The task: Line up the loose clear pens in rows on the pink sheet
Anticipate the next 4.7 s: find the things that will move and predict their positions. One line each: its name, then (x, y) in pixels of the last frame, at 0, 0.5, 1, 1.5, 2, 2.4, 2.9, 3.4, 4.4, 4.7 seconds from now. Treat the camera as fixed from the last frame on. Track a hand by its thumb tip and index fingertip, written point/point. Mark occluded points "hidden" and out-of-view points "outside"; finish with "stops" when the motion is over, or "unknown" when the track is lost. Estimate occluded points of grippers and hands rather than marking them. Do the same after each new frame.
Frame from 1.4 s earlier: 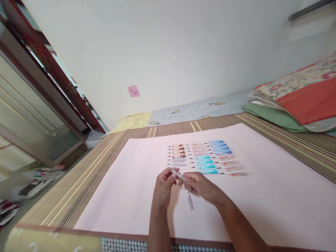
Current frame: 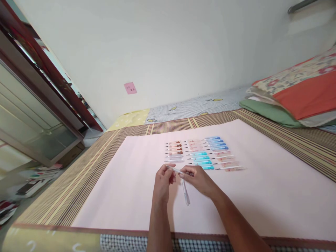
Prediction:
clear pen: (179, 173) (178, 172) (177, 172) (178, 172) (188, 162) (193, 162) (200, 157) (202, 158) (181, 169) (180, 167)
white pen refill: hidden hidden hidden hidden (174, 164) (182, 165) (184, 162) (183, 162) (175, 170) (173, 173)
left hand: (173, 164)/(174, 167) (173, 164)/(172, 172) (171, 163)/(168, 173) (164, 162)/(165, 170) (164, 167)/(166, 170) (172, 167)/(174, 167) (168, 167)/(172, 169) (166, 166)/(171, 168) (172, 166)/(176, 169) (168, 166)/(173, 169)
right hand: (179, 174)/(181, 179) (180, 174)/(181, 178) (180, 175)/(181, 178) (183, 174)/(183, 176) (186, 164)/(185, 165) (188, 161)/(188, 163) (194, 155)/(194, 160) (195, 154)/(195, 160) (182, 169)/(178, 168) (185, 165)/(182, 166)

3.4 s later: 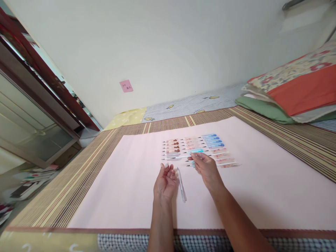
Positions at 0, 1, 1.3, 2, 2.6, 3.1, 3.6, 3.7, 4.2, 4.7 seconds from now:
clear pen: (197, 155) (176, 167) (175, 165) (171, 161) stops
white pen refill: (180, 160) (172, 168) (170, 171) (161, 169) (160, 170) (162, 170) (162, 169) (162, 169) (172, 164) (172, 164)
left hand: (163, 164)/(168, 166) (169, 165)/(173, 167) (165, 164)/(169, 168) (155, 168)/(156, 166) (155, 169)/(156, 167) (156, 168)/(157, 167) (158, 168)/(159, 167) (158, 168)/(159, 167) (157, 169)/(157, 169) (155, 170)/(154, 169)
right hand: (191, 152)/(192, 157) (178, 167)/(175, 166) (181, 163)/(179, 164) (180, 162)/(179, 163) (180, 161)/(179, 162) (181, 161)/(179, 161) (172, 170)/(172, 173) (173, 169)/(173, 172) (181, 164)/(182, 166) (181, 163)/(181, 165)

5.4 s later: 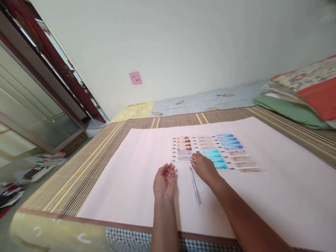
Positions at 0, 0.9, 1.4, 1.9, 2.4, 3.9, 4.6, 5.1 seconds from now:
clear pen: (195, 186) (195, 186) (195, 186) (195, 186) (194, 177) (164, 170) (166, 169) (172, 165)
left hand: (167, 166)/(166, 165) (167, 165)/(169, 165) (183, 162)/(181, 163) (181, 163)/(178, 162) (192, 185)/(191, 182) (157, 164)/(157, 168) (161, 164)/(159, 168) (171, 163)/(168, 165)
right hand: (193, 161)/(193, 163) (193, 160)/(192, 161) (187, 163)/(184, 165) (189, 163)/(187, 166) (194, 159)/(192, 162) (189, 162)/(188, 163) (188, 162)/(187, 164) (174, 166)/(177, 173)

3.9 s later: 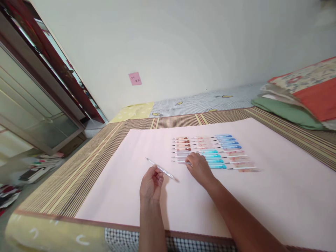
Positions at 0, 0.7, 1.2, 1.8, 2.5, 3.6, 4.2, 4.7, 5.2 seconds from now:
clear pen: (163, 170) (165, 169) (171, 165) (172, 167) (174, 164) (175, 167) (175, 165) (176, 165) (178, 165)
left hand: (156, 165)/(156, 168) (160, 164)/(159, 168) (170, 163)/(167, 165) (169, 163)/(170, 162) (165, 160)/(166, 156) (167, 160)/(167, 166) (163, 158)/(166, 161) (171, 160)/(170, 160) (168, 158)/(167, 160)
right hand: (188, 162)/(187, 164) (187, 162)/(186, 164) (173, 166)/(176, 173) (176, 167)/(177, 176) (176, 166)/(176, 172) (176, 169)/(179, 171) (176, 168)/(178, 170) stops

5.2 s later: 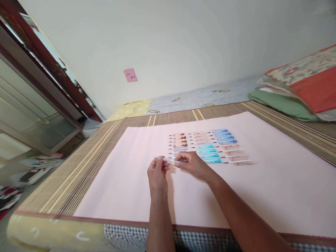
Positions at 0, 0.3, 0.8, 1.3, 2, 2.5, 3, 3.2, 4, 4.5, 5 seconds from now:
clear pen: (174, 162) (182, 162) (183, 157) (192, 151) (190, 167) (178, 161) stops
white pen refill: hidden (167, 162) (170, 159) (177, 155) (182, 178) stops
left hand: (163, 155)/(164, 157) (154, 155)/(156, 162) (160, 159)/(163, 159) (156, 161)/(158, 161) (153, 161)/(156, 162) (169, 159)/(170, 161) (161, 158)/(161, 159) stops
right hand: (174, 164)/(176, 165) (178, 163)/(181, 166) (175, 160)/(177, 162) (187, 152)/(189, 155) (191, 173)/(194, 172) (179, 161)/(177, 162) (189, 161)/(192, 164) (192, 164)/(191, 165) (188, 162)/(186, 163) stops

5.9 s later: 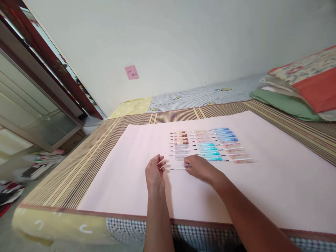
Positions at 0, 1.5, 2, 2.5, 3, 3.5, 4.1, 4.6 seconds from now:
clear pen: (180, 159) (180, 159) (180, 159) (180, 159) (181, 163) (183, 166) (181, 163) (180, 163)
white pen refill: (179, 169) (177, 161) stops
right hand: (191, 168)/(191, 169) (186, 160)/(186, 162) (185, 160)/(186, 162) (191, 156)/(188, 158) (186, 166)/(183, 165) (192, 168)/(190, 168) (190, 164)/(187, 165) (190, 162)/(186, 166)

